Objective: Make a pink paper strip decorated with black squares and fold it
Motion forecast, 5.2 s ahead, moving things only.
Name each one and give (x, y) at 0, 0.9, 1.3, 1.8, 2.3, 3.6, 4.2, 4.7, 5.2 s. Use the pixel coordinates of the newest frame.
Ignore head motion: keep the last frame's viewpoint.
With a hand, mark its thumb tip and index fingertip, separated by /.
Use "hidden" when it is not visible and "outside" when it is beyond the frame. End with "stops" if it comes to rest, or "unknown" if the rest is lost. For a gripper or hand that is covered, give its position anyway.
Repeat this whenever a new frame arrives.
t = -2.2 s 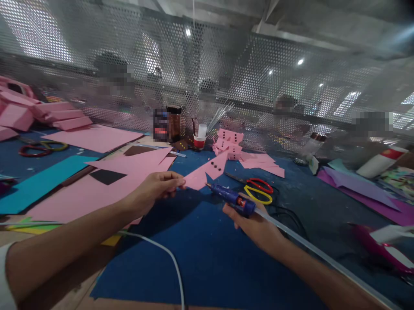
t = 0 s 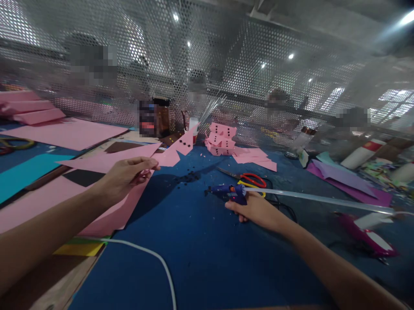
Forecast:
pink paper strip with black squares: (177, 148) (178, 150) (184, 156) (200, 174) (205, 184) stops
blue hot glue gun: (230, 193) (230, 193) (233, 189) (223, 204) (219, 211) stops
left hand: (158, 163)/(158, 167) (161, 165)/(160, 168) (164, 167)/(163, 172) (177, 182)/(175, 185) (181, 189)/(179, 192) (184, 192)/(181, 195) (181, 190)/(179, 192) stops
right hand: (227, 203)/(232, 208) (225, 202)/(231, 207) (225, 200)/(227, 203) (220, 215)/(222, 210) (229, 218)/(218, 211) (227, 215)/(218, 209) (228, 216)/(219, 210) (229, 217)/(221, 211) (229, 216)/(223, 212)

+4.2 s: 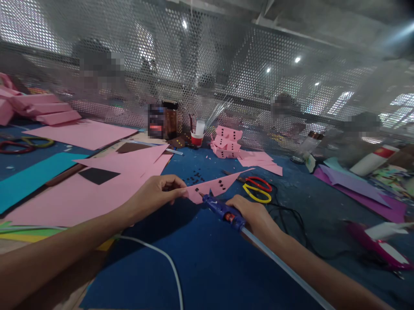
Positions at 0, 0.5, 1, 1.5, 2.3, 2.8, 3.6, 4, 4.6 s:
pink paper strip with black squares: (212, 187) (212, 187) (213, 187) (213, 187) (212, 187) (213, 187) (208, 176) (187, 151) (172, 145)
blue hot glue gun: (224, 212) (223, 212) (223, 212) (224, 212) (223, 213) (224, 212) (228, 205) (236, 192) (224, 184)
left hand: (189, 191)/(187, 193) (189, 190)/(186, 193) (188, 191)/(186, 193) (189, 190)/(187, 193) (189, 191)/(187, 194) (190, 190)/(186, 193) (186, 183)/(183, 187) (170, 165)/(170, 171) (156, 156)/(156, 160)
right hand: (234, 218)/(225, 212) (234, 219)/(227, 213) (235, 218)/(229, 214) (234, 219)/(230, 216) (234, 218)/(231, 216) (237, 218)/(232, 216) (225, 215)/(230, 214) (229, 202)/(234, 208) (218, 194)/(221, 199)

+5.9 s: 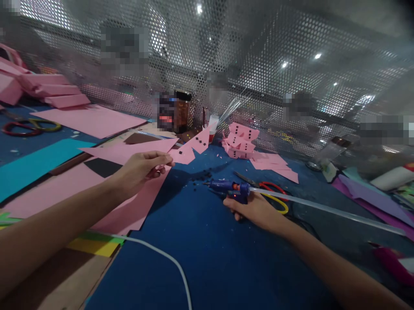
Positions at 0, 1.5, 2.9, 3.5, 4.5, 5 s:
pink paper strip with black squares: (193, 146) (217, 179) stops
blue hot glue gun: (232, 189) (235, 207) (232, 211) stops
left hand: (174, 158)/(173, 162) (194, 183)/(190, 186) stops
right hand: (225, 200)/(227, 204) (237, 218)/(232, 211) (235, 217)/(231, 212) (236, 218)/(231, 212) (237, 219)/(235, 213) (237, 219)/(236, 213)

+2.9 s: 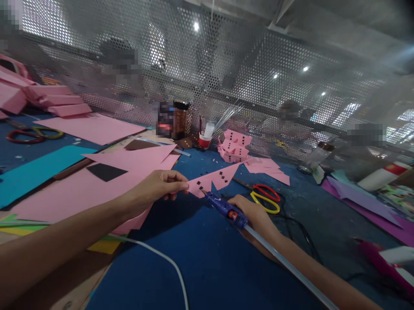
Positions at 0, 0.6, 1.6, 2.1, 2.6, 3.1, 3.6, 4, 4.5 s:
right hand: (230, 216)/(226, 211) (230, 217)/(226, 211) (232, 218)/(230, 212) (232, 218)/(230, 212) (232, 217)/(232, 213) stops

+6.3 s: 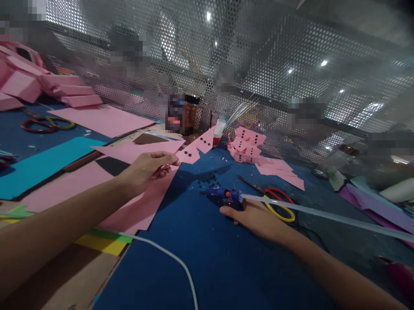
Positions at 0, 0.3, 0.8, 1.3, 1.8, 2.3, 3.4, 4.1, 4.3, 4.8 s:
pink paper strip with black squares: (197, 146) (198, 148) (209, 160) (219, 173) stops
blue hot glue gun: (226, 198) (225, 198) (246, 204) (243, 214) (239, 213) stops
left hand: (179, 158)/(178, 162) (180, 159)/(179, 162) (189, 169)/(187, 171) (198, 178)/(194, 181) stops
right hand: (223, 207)/(228, 214) (223, 207)/(228, 214) (239, 214)/(243, 218) (245, 223)/(241, 216) (241, 219)/(240, 214) stops

